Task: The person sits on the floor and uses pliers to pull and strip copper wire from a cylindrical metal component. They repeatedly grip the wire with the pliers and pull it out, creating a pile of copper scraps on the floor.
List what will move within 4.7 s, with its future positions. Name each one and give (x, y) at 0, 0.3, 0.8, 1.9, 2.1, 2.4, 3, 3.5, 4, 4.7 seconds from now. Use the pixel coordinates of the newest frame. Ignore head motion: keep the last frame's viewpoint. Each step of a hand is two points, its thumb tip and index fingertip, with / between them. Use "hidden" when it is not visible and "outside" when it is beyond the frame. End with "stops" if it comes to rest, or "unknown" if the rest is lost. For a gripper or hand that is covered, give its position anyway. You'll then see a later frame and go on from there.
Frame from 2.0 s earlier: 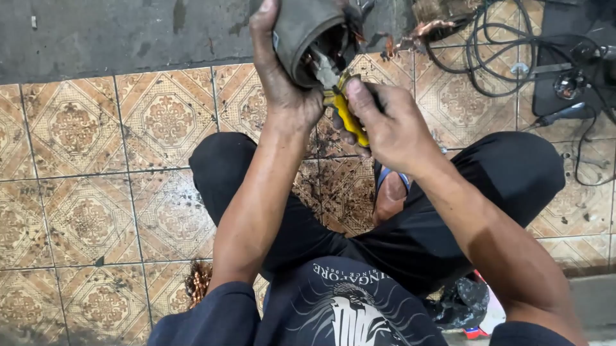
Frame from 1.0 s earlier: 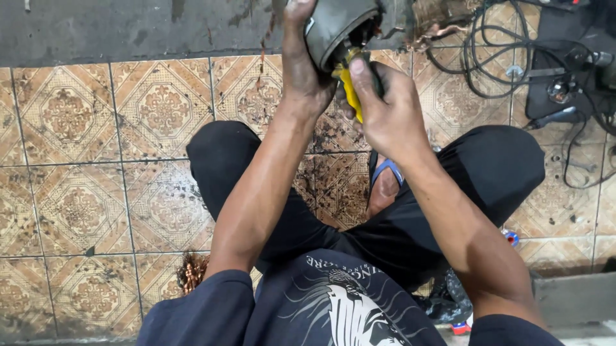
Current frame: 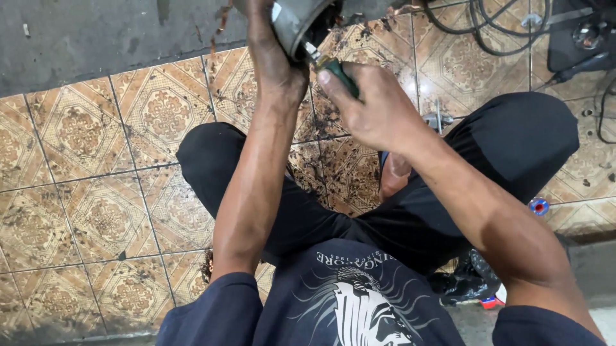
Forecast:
grey cylindrical motor housing with copper windings: (304, 21) (295, 22) (282, 18) (304, 30) (292, 26) (312, 24) (242, 20) (248, 33) outside outside
yellow and green handled pliers: (327, 67) (324, 74) (317, 54) (329, 70) (326, 66) (330, 53) (349, 110) outside outside outside
left hand: outside outside outside outside (236, 7)/outside outside (173, 3)/outside (201, 2)/outside outside outside
right hand: (322, 78)/(336, 108) (324, 65)/(323, 101) (309, 70)/(324, 91) (328, 57)/(330, 96) (335, 40)/(320, 64) (315, 56)/(319, 72) (352, 122)/(339, 121) outside outside outside

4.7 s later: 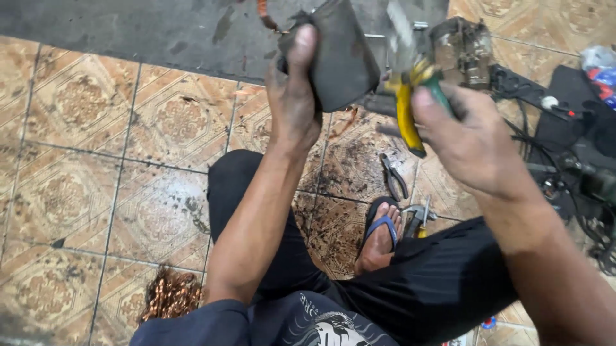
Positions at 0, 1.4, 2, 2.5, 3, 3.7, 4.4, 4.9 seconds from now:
grey cylindrical motor housing with copper windings: (332, 56) (319, 55) (292, 55) (303, 57) (321, 59) (327, 64) (324, 62) (321, 65)
yellow and green handled pliers: (414, 85) (366, 130) (384, 163) (380, 144) (385, 124) (367, 126) (367, 118) (359, 115)
left hand: (303, 40)/(314, 24) (289, 22)/(308, 18) (264, 24)/(279, 16) (264, 29)/(283, 17) (290, 37)/(303, 28) (284, 36)/(306, 23) (290, 41)/(312, 31) (291, 37)/(310, 25)
right hand: (419, 96)/(398, 113) (376, 132)/(380, 146) (390, 166)/(402, 189) (394, 144)/(375, 156) (393, 135)/(388, 145) (380, 125)/(384, 158) (382, 103)/(368, 115) (353, 126)/(360, 152)

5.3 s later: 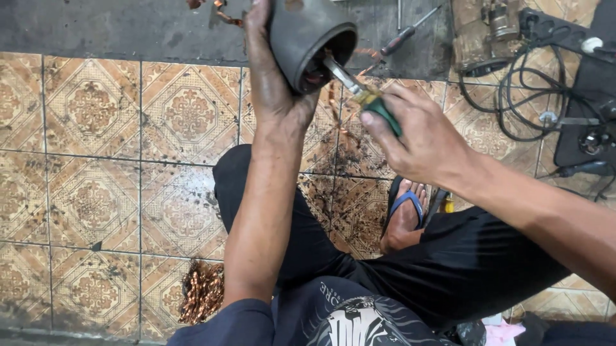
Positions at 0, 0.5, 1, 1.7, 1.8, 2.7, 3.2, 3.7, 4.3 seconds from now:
grey cylindrical motor housing with copper windings: (310, 40) (343, 29) (312, 27) (313, 41) (312, 45) (324, 53) (330, 54) (352, 57) (299, 50)
yellow and green handled pliers: (368, 100) (398, 104) (405, 123) (415, 132) (410, 138) (399, 143) (397, 142) (399, 141) (417, 121)
left hand: (261, 7)/outside (308, 1)/outside (284, 7)/(291, 1) (313, 31)/outside (310, 36)/outside (324, 51)/(272, 3) (346, 53)/(290, 3) (383, 69)/(322, 8) (257, 32)/(269, 20)
right hand: (365, 120)/(373, 132) (392, 126)/(409, 123) (405, 136)/(414, 140) (436, 125)/(420, 128) (434, 129)/(421, 133) (420, 136)/(413, 133) (413, 136)/(406, 132) (400, 140)/(430, 167) (431, 121)/(428, 113)

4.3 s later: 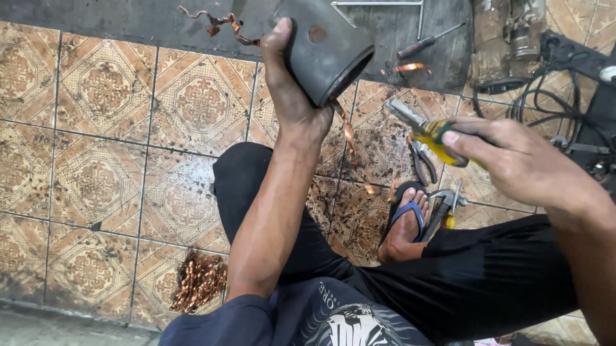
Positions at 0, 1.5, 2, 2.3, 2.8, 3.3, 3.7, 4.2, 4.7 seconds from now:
grey cylindrical motor housing with copper windings: (321, 50) (299, 52) (338, 63) (337, 58) (331, 58) (326, 40) (348, 46) (372, 61) (390, 58)
yellow and green handled pliers: (431, 133) (558, 50) (513, 99) (487, 127) (447, 171) (436, 133) (418, 104) (422, 112) (433, 119)
left hand: (282, 28)/(295, 17) (254, 44)/(290, 28) (294, 43)/(323, 41) (295, 41)/(319, 39) (288, 42)/(317, 33) (292, 26)/(299, 27) (311, 25)/(334, 29) (343, 26)/(369, 39) (356, 33)/(387, 29)
right hand: (446, 135)/(443, 126) (559, 62)/(560, 36) unknown

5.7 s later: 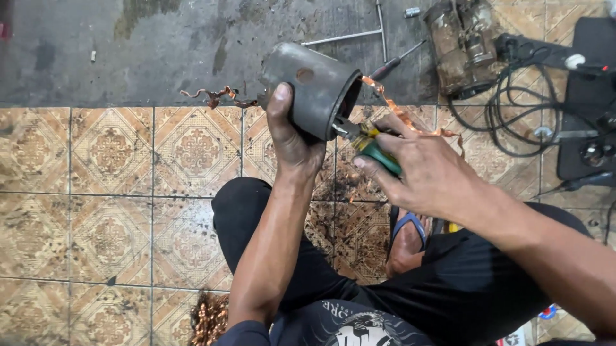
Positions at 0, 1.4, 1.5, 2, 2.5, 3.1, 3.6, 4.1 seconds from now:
grey cylindrical motor housing with copper windings: (312, 90) (288, 74) (284, 75) (355, 124) (403, 107) (369, 129) (307, 93) (308, 94)
yellow and green handled pliers: (366, 142) (375, 140) (388, 134) (415, 77) (489, 62) (434, 64) (428, 149) (353, 148)
left hand: (281, 87)/(295, 67) (262, 70)/(268, 53) (271, 80)/(248, 54) (389, 158)/(321, 97) (391, 149)/(376, 87) (367, 103)/(374, 97) (283, 69)/(305, 67) (280, 71)/(306, 65)
right hand: (359, 164)/(379, 161) (380, 121)/(377, 160) (399, 115)/(386, 147) (401, 144)/(392, 106) (423, 126)/(448, 75) (403, 130)/(407, 80) (474, 144)/(441, 158) (369, 142)/(362, 167)

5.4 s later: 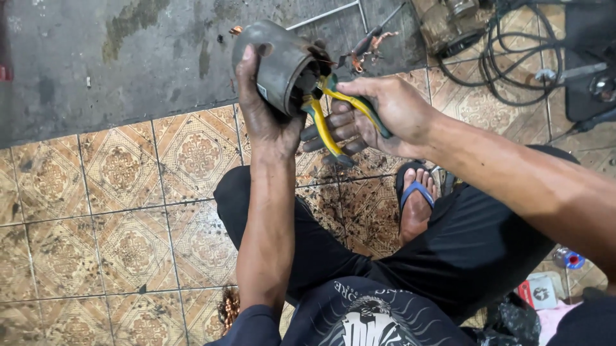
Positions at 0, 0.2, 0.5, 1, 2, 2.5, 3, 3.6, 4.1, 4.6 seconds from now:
grey cylindrical motor housing with copper windings: (279, 67) (282, 67) (280, 69) (270, 73) (252, 75) (272, 75) (283, 78) (293, 79) (279, 80) (282, 81)
yellow and green handled pliers: (325, 100) (327, 99) (326, 101) (316, 125) (332, 125) (343, 109) (347, 114) (346, 118) (337, 115) (340, 131)
left hand: (249, 55)/(267, 37) (252, 56)/(271, 39) (250, 54)/(273, 41) (228, 58)/(251, 47) (206, 65)/(234, 47) (229, 58)/(265, 47) (250, 59)/(275, 53) (255, 60)/(280, 53) (235, 66)/(274, 54) (240, 65)/(272, 52)
right hand: (337, 85)/(341, 108) (338, 83)/(329, 103) (332, 85)/(324, 103) (321, 133)/(323, 160) (350, 117)/(341, 142) (348, 131)/(355, 115) (348, 134)/(358, 122) (354, 115)/(351, 129) (344, 128)/(363, 134) (344, 141)/(358, 148)

